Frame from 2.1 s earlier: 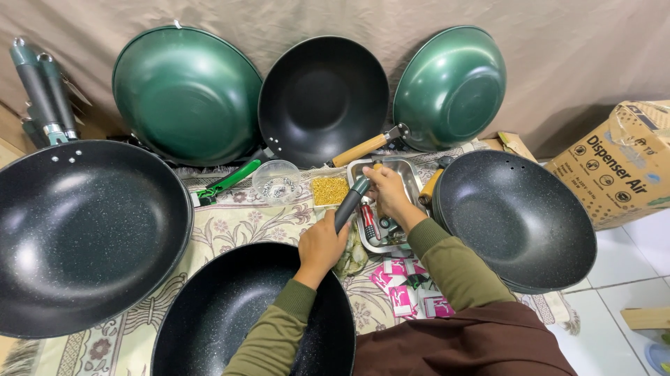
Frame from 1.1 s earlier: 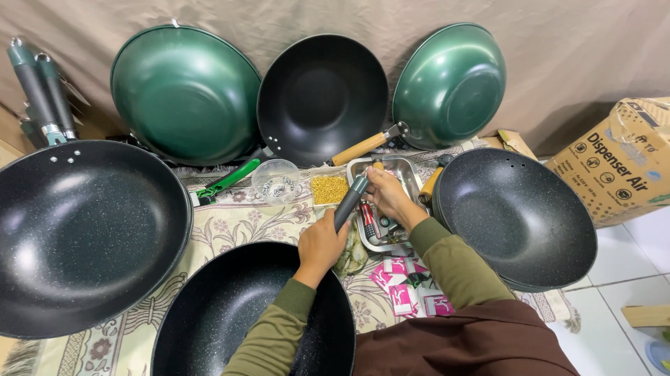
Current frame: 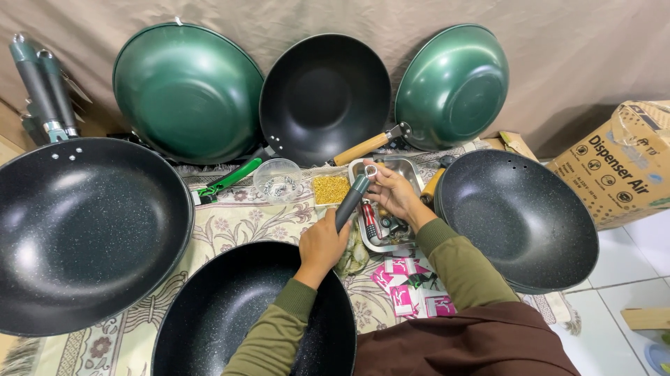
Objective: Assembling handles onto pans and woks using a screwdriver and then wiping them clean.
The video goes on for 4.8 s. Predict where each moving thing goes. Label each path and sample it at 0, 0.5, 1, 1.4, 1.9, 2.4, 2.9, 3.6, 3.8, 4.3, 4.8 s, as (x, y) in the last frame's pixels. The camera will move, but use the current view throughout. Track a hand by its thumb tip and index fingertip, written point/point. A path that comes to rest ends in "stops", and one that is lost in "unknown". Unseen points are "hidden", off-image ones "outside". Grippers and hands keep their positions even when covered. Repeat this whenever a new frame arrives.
right hand: (376, 170)/(366, 159) (375, 168)/(364, 159) (374, 167)/(363, 157) (373, 167)/(365, 166) (370, 161)/(370, 173) (375, 165)/(362, 162) (376, 165)/(364, 164) (368, 167)/(365, 175) (365, 167)/(372, 176) (377, 162)/(372, 169) (372, 159)/(363, 170)

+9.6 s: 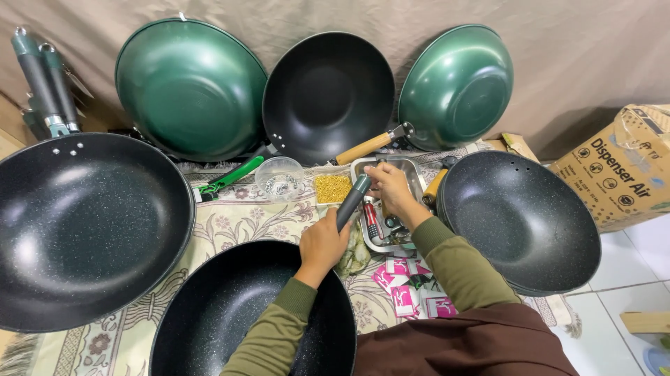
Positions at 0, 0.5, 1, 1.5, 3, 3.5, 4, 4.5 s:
right hand: (365, 164)/(375, 174) (378, 161)/(375, 168) (371, 160)/(371, 171) (379, 165)/(371, 167) (365, 165)/(374, 177) (375, 164)/(367, 161) (369, 166)/(368, 174) (379, 164)/(373, 177)

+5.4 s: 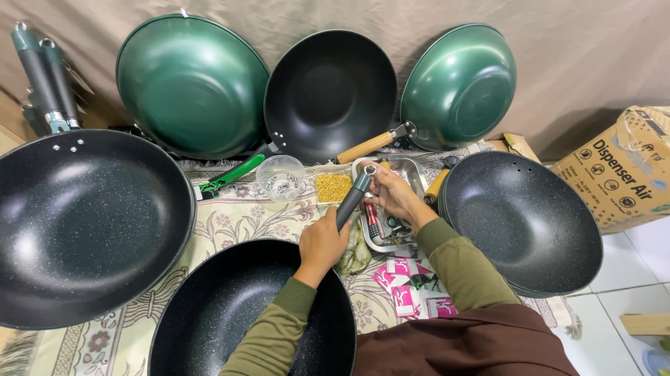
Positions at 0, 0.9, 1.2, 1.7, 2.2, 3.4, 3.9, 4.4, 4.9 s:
right hand: (378, 166)/(366, 160) (377, 157)/(375, 177) (379, 162)/(378, 179) (374, 164)/(364, 165) (364, 168)/(377, 180) (364, 167)/(371, 177) (376, 167)/(371, 175) (364, 168)/(376, 178) (378, 162)/(375, 168)

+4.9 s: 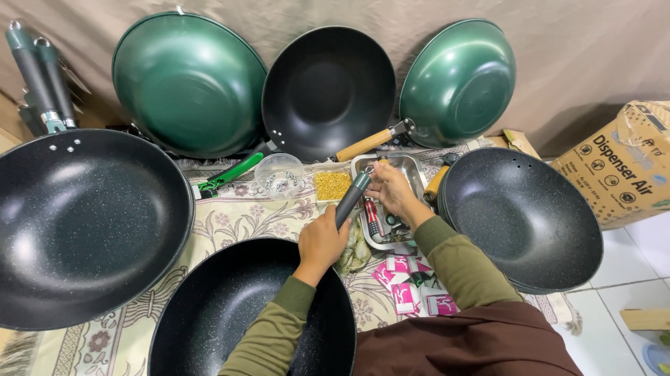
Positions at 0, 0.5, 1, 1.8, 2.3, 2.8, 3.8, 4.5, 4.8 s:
right hand: (377, 160)/(374, 166) (364, 165)/(366, 172) (376, 159)/(371, 174) (363, 164)/(371, 174) (376, 159)/(376, 170) (375, 160)/(361, 163) (371, 174)/(362, 155) (377, 165)/(361, 158) (375, 165)/(362, 161)

